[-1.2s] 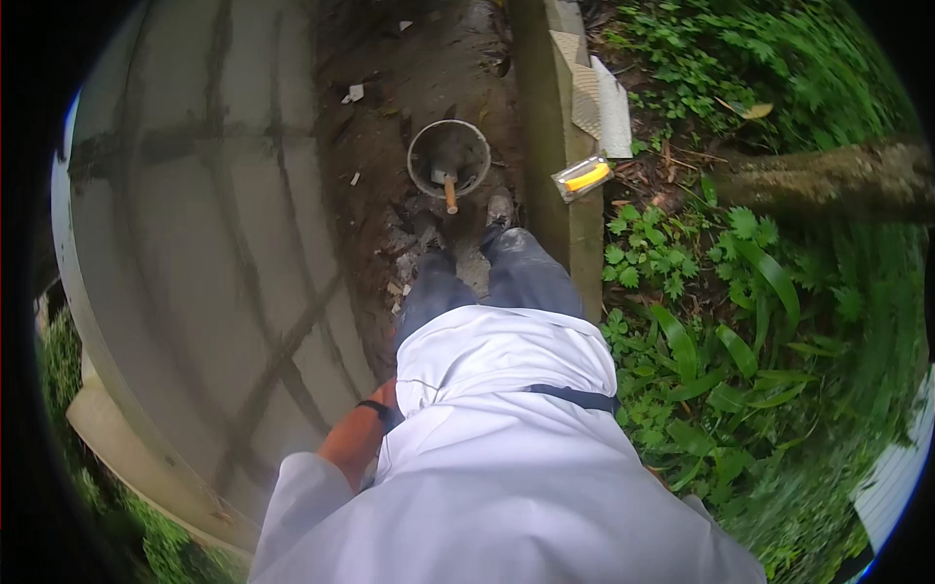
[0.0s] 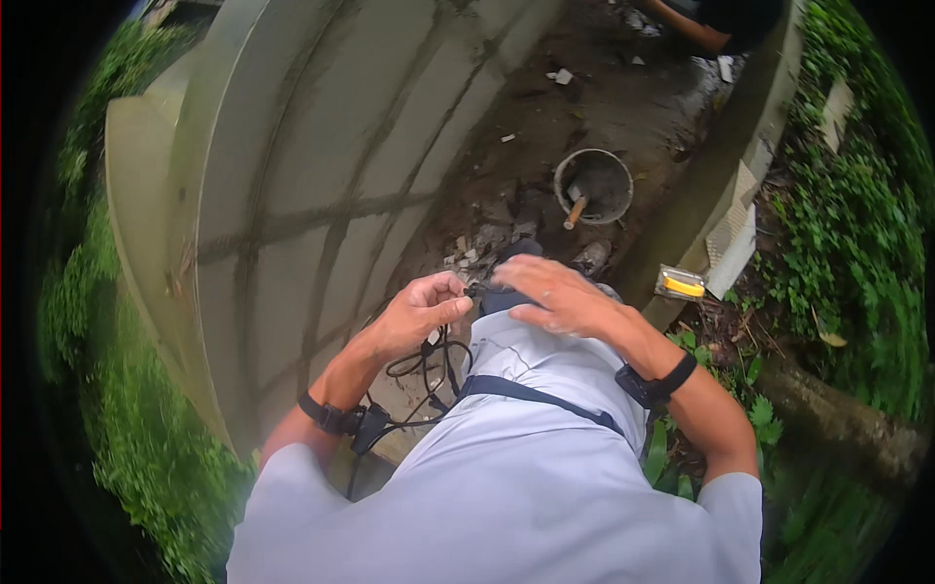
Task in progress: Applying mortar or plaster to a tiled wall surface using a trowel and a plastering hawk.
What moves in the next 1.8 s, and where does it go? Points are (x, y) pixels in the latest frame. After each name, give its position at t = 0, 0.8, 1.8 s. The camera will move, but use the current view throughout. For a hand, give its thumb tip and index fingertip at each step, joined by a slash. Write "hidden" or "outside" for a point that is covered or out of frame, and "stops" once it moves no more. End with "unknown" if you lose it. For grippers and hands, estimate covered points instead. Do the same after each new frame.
black cable bundle: (435, 358) (397, 367) (461, 293)
left hand: (470, 303)/(464, 303) (448, 327)/(447, 318) (449, 295)/(456, 287)
right hand: (518, 311)/(504, 279) (469, 324)/(472, 316) (481, 293)/(483, 284)

